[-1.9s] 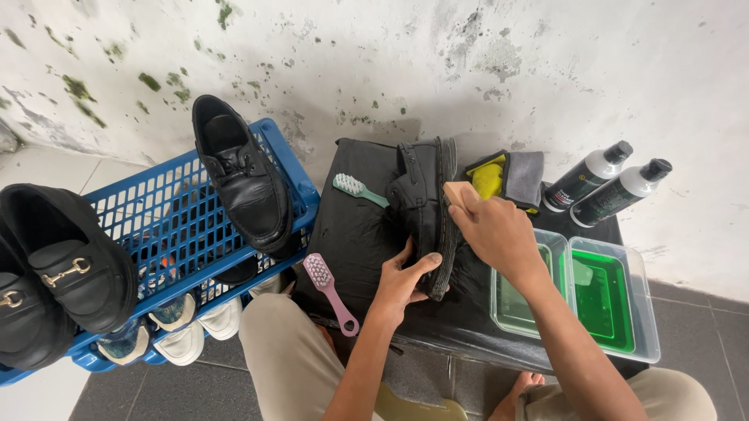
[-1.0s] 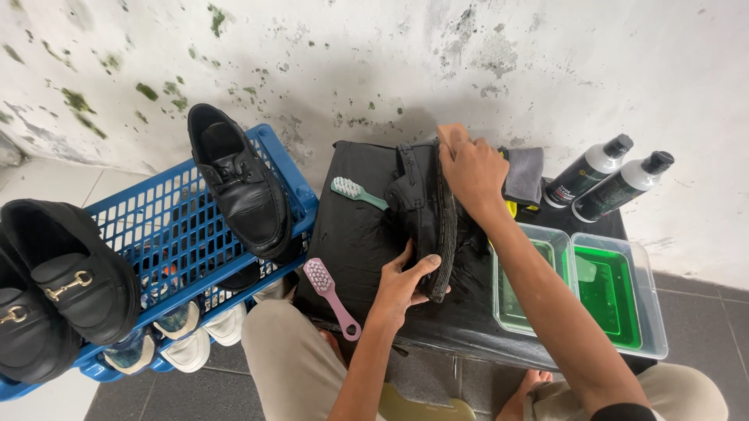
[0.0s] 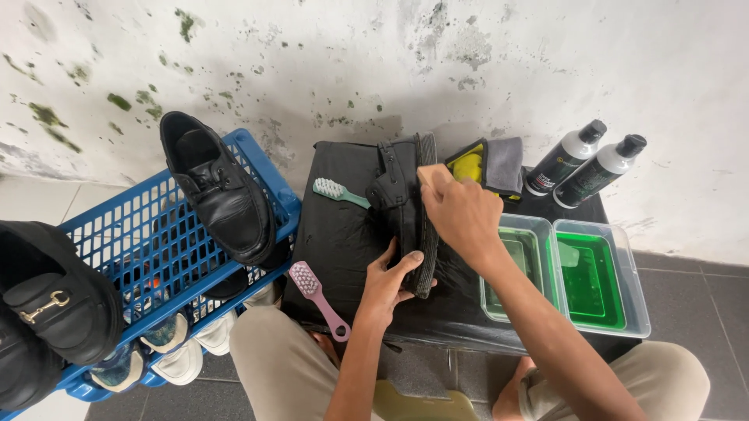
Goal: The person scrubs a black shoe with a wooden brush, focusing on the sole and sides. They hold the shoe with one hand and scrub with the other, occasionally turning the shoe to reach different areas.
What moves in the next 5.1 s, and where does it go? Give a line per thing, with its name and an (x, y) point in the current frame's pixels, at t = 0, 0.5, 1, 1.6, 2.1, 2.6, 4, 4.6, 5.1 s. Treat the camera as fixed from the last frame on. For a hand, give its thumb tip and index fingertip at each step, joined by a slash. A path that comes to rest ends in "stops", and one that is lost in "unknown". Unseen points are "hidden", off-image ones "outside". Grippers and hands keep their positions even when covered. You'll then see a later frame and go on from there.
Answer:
black leather shoe: (406, 210) (406, 212) (406, 212) (410, 209) (411, 208) (413, 206) stops
wooden scrub brush: (438, 184) (435, 145) (438, 158) (437, 165) (431, 134) (444, 165) (453, 132) (456, 176) (452, 145)
left hand: (429, 249)/(399, 237) (430, 249)/(399, 237) (429, 248)/(398, 236) (427, 249)/(401, 240) (426, 249)/(407, 239) (445, 247)/(402, 230) (446, 246)/(427, 229) (452, 244)/(409, 234) (450, 244)/(409, 234)
right hand: (426, 191)/(437, 189) (425, 148)/(436, 147) (423, 171)/(441, 178) (427, 168)/(442, 174) (420, 135)/(432, 136) (435, 178)/(456, 188) (444, 127)/(461, 149) (443, 187)/(453, 179) (445, 151)/(454, 150)

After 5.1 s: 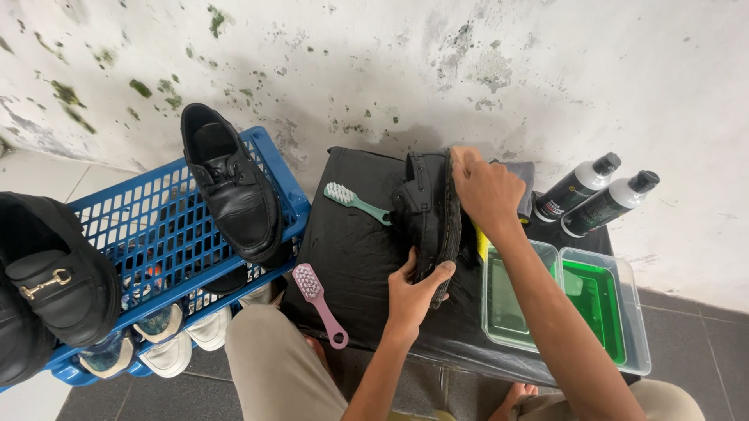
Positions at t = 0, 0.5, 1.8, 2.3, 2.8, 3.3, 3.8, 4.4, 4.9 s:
black leather shoe: (429, 222) (430, 222) (431, 220) (427, 224) (437, 221) (438, 219) (446, 224) (435, 223) (430, 222)
wooden scrub brush: (467, 164) (467, 152) (463, 146) (467, 170) (475, 184) (477, 204) (480, 187) (467, 206) (458, 231)
left hand: (460, 261)/(417, 247) (459, 262)/(416, 247) (460, 263)/(420, 247) (438, 267)/(413, 247) (461, 268)/(422, 252) (464, 276)/(431, 250) (435, 271)/(410, 263) (414, 264)/(412, 260) (403, 268)/(402, 260)
right hand: (460, 168)/(468, 168) (459, 152)/(469, 166) (457, 141)/(469, 162) (466, 167)/(476, 154) (470, 189)/(481, 166) (477, 214)/(479, 187) (479, 203)/(476, 176) (472, 222)/(462, 195) (459, 252)/(451, 228)

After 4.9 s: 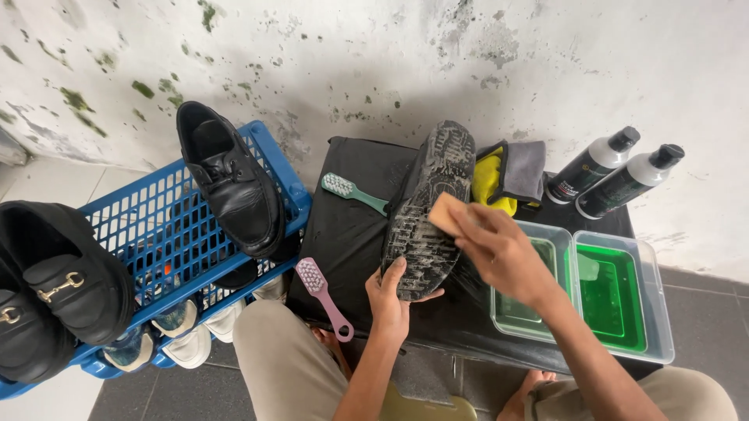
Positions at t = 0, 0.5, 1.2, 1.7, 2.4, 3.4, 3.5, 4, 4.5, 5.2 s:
wooden scrub brush: (456, 220) (440, 292) (441, 291) (450, 230) (467, 140) (459, 142) (459, 134) (462, 173) (459, 143) (455, 139)
left hand: (403, 259)/(404, 251) (397, 261)/(398, 268) (398, 266)/(393, 289) (411, 259)/(395, 259) (402, 275)/(405, 273) (406, 268)/(380, 292) (406, 267)/(379, 290) (407, 269)/(400, 290) (406, 269)/(391, 296) (408, 269)/(391, 296)
right hand: (458, 242)/(448, 217) (450, 312)/(437, 292) (442, 313)/(435, 284) (453, 249)/(443, 228) (464, 148)/(471, 127) (459, 154)/(458, 135) (458, 145)/(457, 125) (462, 191)/(458, 169) (456, 163)/(456, 142) (453, 156)/(454, 131)

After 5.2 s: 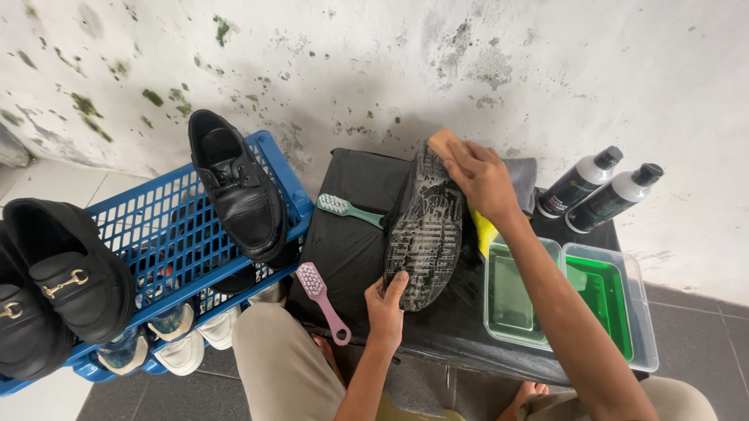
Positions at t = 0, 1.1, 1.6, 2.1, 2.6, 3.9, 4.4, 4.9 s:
wooden scrub brush: (452, 151) (447, 212) (451, 173) (440, 225) (441, 237) (429, 245) (421, 303) (415, 315)
left hand: (405, 273)/(388, 299) (402, 273)/(403, 273) (402, 275)/(405, 274) (406, 272)/(408, 274) (410, 265)/(409, 264) (394, 269)/(386, 300) stops
right hand: (450, 166)/(450, 143) (450, 231)/(438, 213) (451, 191)/(445, 177) (444, 244)/(433, 227) (447, 254)/(431, 238) (432, 271)/(429, 246) (430, 327)/(417, 301) (419, 335)/(411, 313)

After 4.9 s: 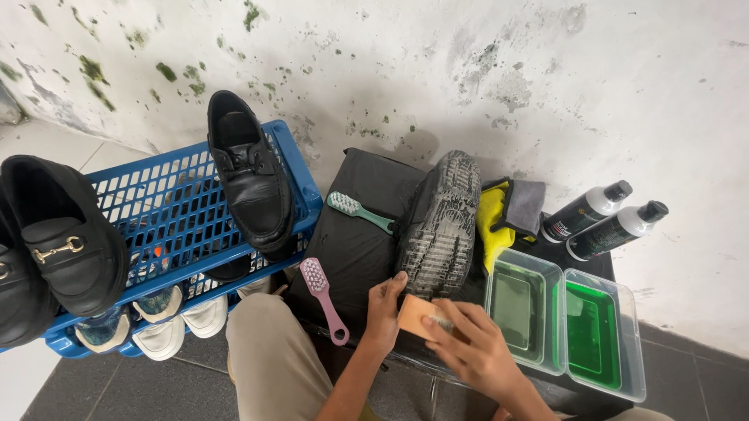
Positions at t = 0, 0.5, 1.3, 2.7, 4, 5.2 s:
wooden scrub brush: (427, 320) (473, 239) (469, 288) (485, 246) (462, 214) (439, 166)
left hand: (405, 275)/(390, 303) (403, 274)/(381, 300) (405, 275)/(384, 304) (402, 280)/(405, 280) (420, 286)/(412, 294) (426, 298)/(423, 273)
right hand: (428, 341)/(426, 318) (473, 261)/(474, 240) (472, 313)/(471, 287) (485, 267)/(480, 251) (464, 238)/(465, 214) (443, 181)/(429, 173)

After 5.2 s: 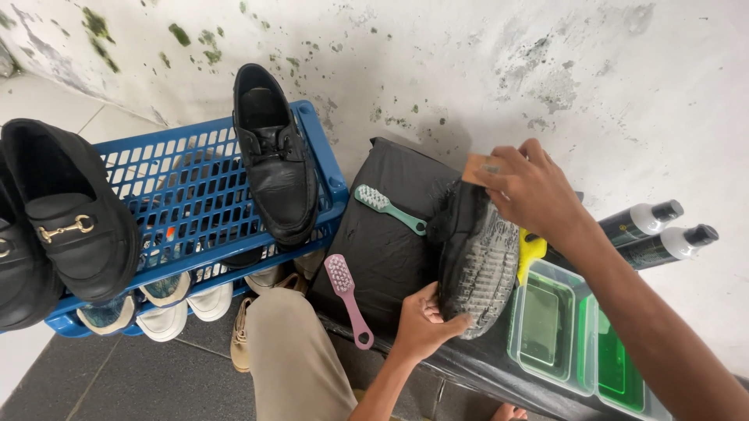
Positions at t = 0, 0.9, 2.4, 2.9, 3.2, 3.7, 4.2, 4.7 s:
black leather shoe: (480, 254) (478, 248) (485, 233) (473, 232) (476, 236) (456, 230) (450, 227) (456, 226)
wooden scrub brush: (490, 173) (493, 205) (544, 221) (524, 309) (521, 313) (526, 232) (505, 183) (504, 165)
left hand: (470, 316)/(463, 286) (467, 308)/(460, 285) (456, 283)/(449, 267) (431, 288)/(405, 306) (435, 290)/(419, 309) (441, 292)/(444, 284) (427, 289)/(424, 276) (437, 289)/(411, 246)
right hand: (493, 190)/(478, 179) (502, 228)/(484, 209) (550, 230)/(557, 212) (519, 326)/(525, 290) (515, 331)/(536, 296) (531, 243)/(538, 222) (510, 190)/(519, 174) (510, 170)/(510, 155)

